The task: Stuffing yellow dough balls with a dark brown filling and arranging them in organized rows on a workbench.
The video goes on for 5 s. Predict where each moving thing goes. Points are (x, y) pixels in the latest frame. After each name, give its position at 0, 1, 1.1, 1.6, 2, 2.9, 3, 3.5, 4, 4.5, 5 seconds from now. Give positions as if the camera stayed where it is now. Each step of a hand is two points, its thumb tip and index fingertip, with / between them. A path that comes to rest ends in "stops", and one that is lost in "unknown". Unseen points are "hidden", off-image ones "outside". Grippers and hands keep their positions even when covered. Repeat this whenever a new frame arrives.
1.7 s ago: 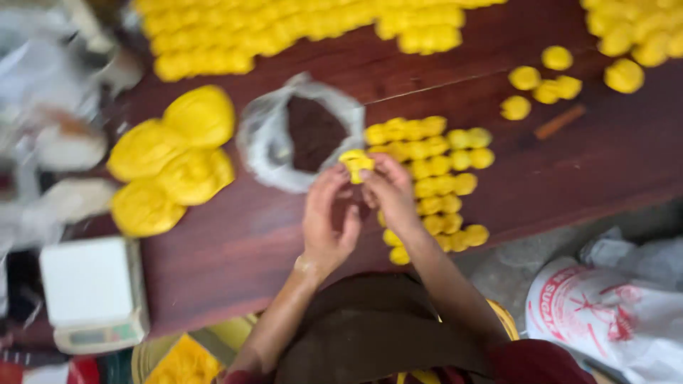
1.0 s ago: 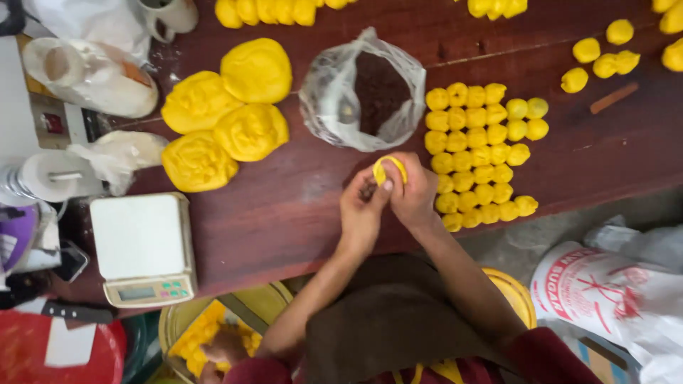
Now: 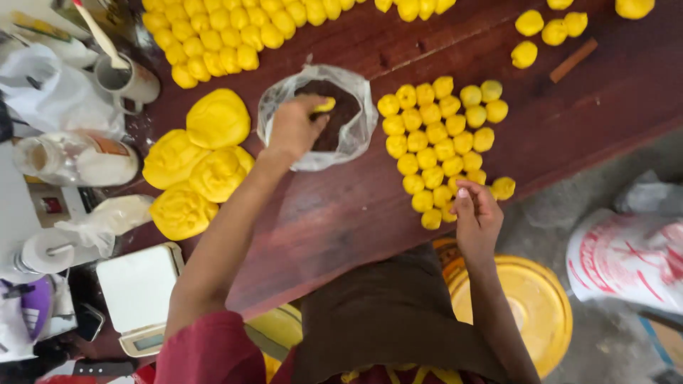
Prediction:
yellow dough ball: (323, 105) (327, 138) (322, 153) (286, 178) (341, 200) (320, 212) (331, 214) (350, 238) (300, 228) (376, 239) (401, 270)
left hand: (325, 119)/(327, 104) (308, 138)/(313, 129) (311, 150)/(318, 137) (297, 161)/(297, 153) (333, 197)/(333, 176) (352, 229)/(327, 176) (364, 227)/(339, 178) (343, 217)/(350, 197) (345, 216)/(348, 192) (391, 214)/(402, 181) (422, 258)/(408, 221)
right hand: (462, 191)/(459, 183) (367, 151)/(355, 147) (349, 141)/(335, 139) (323, 159)/(319, 150) (345, 161)/(341, 181) (352, 206)/(345, 200) (361, 207)/(355, 203) (362, 224)/(355, 213) (351, 204)/(349, 201) (391, 239)/(373, 208) (410, 223)/(392, 203)

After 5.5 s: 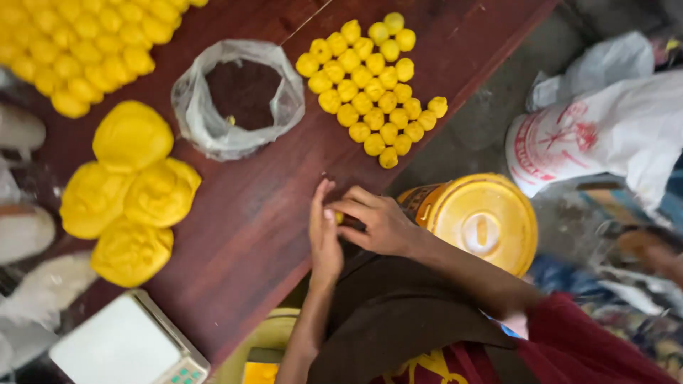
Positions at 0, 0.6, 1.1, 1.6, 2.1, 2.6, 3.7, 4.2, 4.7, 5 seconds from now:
yellow dough ball: (339, 218) (427, 86) (421, 86) (415, 86) (410, 86) stops
yellow dough ball: hidden hidden hidden outside (318, 117) (354, 120) hidden (227, 110) (261, 151) (268, 162)
left hand: (326, 208)/(326, 182) (309, 175)/(301, 162) (290, 175)/(281, 163) (278, 166)/(278, 158) (302, 152)/(296, 134) (343, 129)/(338, 118) (255, 102)/(236, 74) (231, 109)/(223, 102) (252, 161)/(251, 149) (266, 174)/(254, 155)
right hand: (338, 231)/(329, 206) (425, 89)/(429, 81) (419, 107)/(421, 98) outside (327, 119)/(328, 107) (361, 123)/(360, 113) (375, 108)/(367, 97) (392, 121)/(381, 114) (273, 166)/(259, 138) (278, 157)/(261, 139)

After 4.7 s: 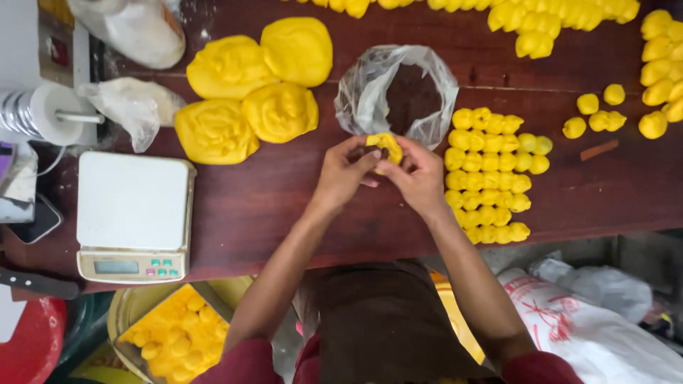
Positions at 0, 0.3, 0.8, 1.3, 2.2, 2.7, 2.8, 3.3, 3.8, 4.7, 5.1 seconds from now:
yellow dough ball: (383, 150) (385, 164) (422, 201) (398, 223) (432, 207) (447, 205) (431, 196) (388, 180) (420, 195) (518, 196) (500, 187)
left hand: (374, 152)/(377, 142) (378, 172)/(379, 149) (420, 199)/(417, 181) (423, 251)/(424, 197) (442, 196)/(428, 202) (480, 211)/(480, 173) (462, 203)/(466, 177) (409, 178)/(428, 153) (431, 193)/(439, 179) (505, 192)/(518, 183) (503, 173)/(516, 161)
right hand: (380, 168)/(390, 139) (398, 167)/(394, 142) (434, 197)/(421, 180) (408, 207)/(399, 196) (446, 208)/(449, 202) (466, 239)/(454, 192) (453, 234)/(438, 186) (394, 194)/(394, 167) (431, 213)/(441, 190) (517, 198)/(532, 194) (498, 191)/(507, 186)

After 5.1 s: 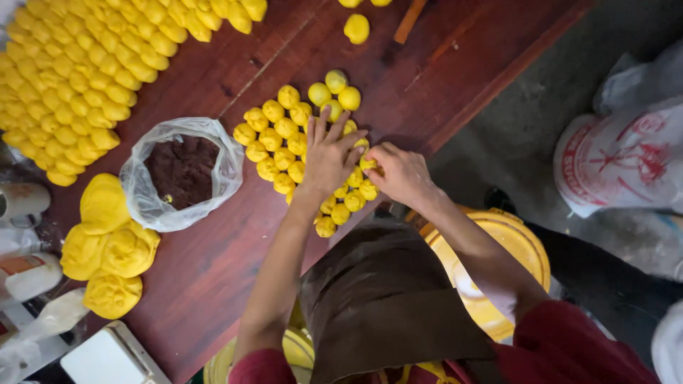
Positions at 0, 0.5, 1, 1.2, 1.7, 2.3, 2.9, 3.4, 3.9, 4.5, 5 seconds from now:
yellow dough ball: (369, 163) (371, 181) (379, 175) (383, 172) (392, 165) stops
yellow dough ball: (201, 72) (201, 72) (201, 72) (201, 72) (240, 122) (226, 277) (243, 266) (212, 299) (171, 331) (228, 176) (181, 251)
plastic bag of brown filling: (181, 174) (181, 174) (181, 174) (181, 174) (181, 174) (181, 174) (205, 186) (231, 177) (244, 183) (229, 188) (199, 196)
left hand: (360, 150)/(361, 130) (290, 253)/(289, 238) (266, 249)/(254, 237) (269, 254)/(261, 243) (263, 242)/(257, 225) (284, 241)/(292, 238) (262, 257)/(264, 251) (247, 274)/(249, 263) (221, 286)/(219, 273) (261, 191)/(240, 168) (202, 223)/(218, 204)
right hand: (369, 171)/(371, 160) (384, 174)/(387, 164) (325, 126)/(333, 107) (284, 60)/(293, 28) (290, 115)/(288, 97) (282, 243)/(288, 238) (244, 201)/(245, 187) (252, 137)/(262, 129) (262, 148)/(265, 156) (266, 150)/(264, 155) (266, 196)/(260, 184)

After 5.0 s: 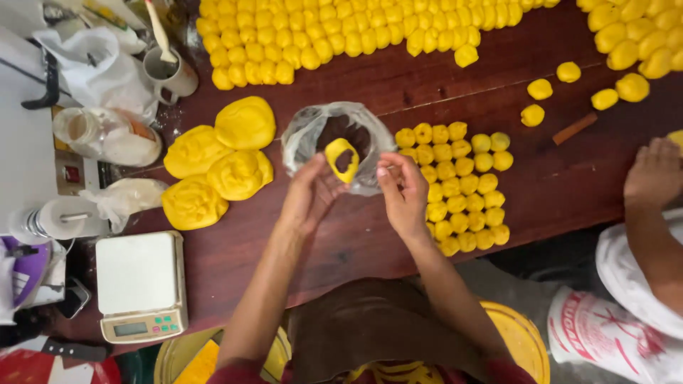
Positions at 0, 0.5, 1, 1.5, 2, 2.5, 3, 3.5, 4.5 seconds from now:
yellow dough ball: (341, 160) (341, 201) (336, 216) (325, 212) (338, 208) (361, 261) (331, 241) (351, 257) (323, 200)
left hand: (321, 156)/(337, 151) (346, 202)/(349, 191) (310, 220)/(329, 205) (321, 218)/(324, 198) (341, 226)/(327, 190) (384, 294)/(378, 231) (339, 232)/(344, 235) (376, 248)/(373, 212) (299, 183)/(342, 169)
right hand: (384, 168)/(385, 156) (353, 206)/(351, 196) (370, 170)/(367, 174) (345, 207)/(338, 204) (347, 204)/(343, 188) (380, 256)/(366, 232) (353, 238)/(355, 232) (377, 278)/(360, 240) (325, 223)/(335, 188)

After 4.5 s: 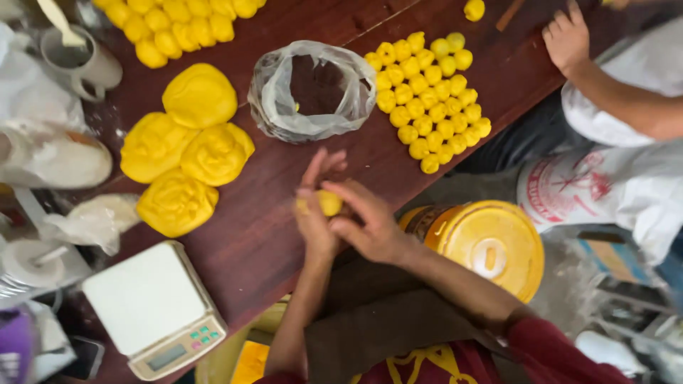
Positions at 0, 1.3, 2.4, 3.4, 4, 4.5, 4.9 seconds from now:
yellow dough ball: (326, 203) (390, 108) (363, 83) (353, 86) stops
yellow dough ball: hidden hidden hidden (281, 173) (316, 185) (327, 174) (304, 196)
plastic bag of brown filling: (313, 92) (286, 129) (301, 117) (300, 114) (300, 114) (293, 123) (300, 123)
left hand: (293, 191)/(330, 161) (317, 158)/(323, 146) (367, 137)/(352, 107) (273, 176)/(263, 155) (315, 187)/(314, 181) (311, 173)/(322, 165) (291, 202)/(300, 197)
right hand: (335, 224)/(331, 184) (394, 119)/(395, 99) (366, 91)/(365, 77) (313, 171)/(298, 146) (318, 177)/(315, 172) (347, 149)/(332, 159) (344, 121)/(343, 114)

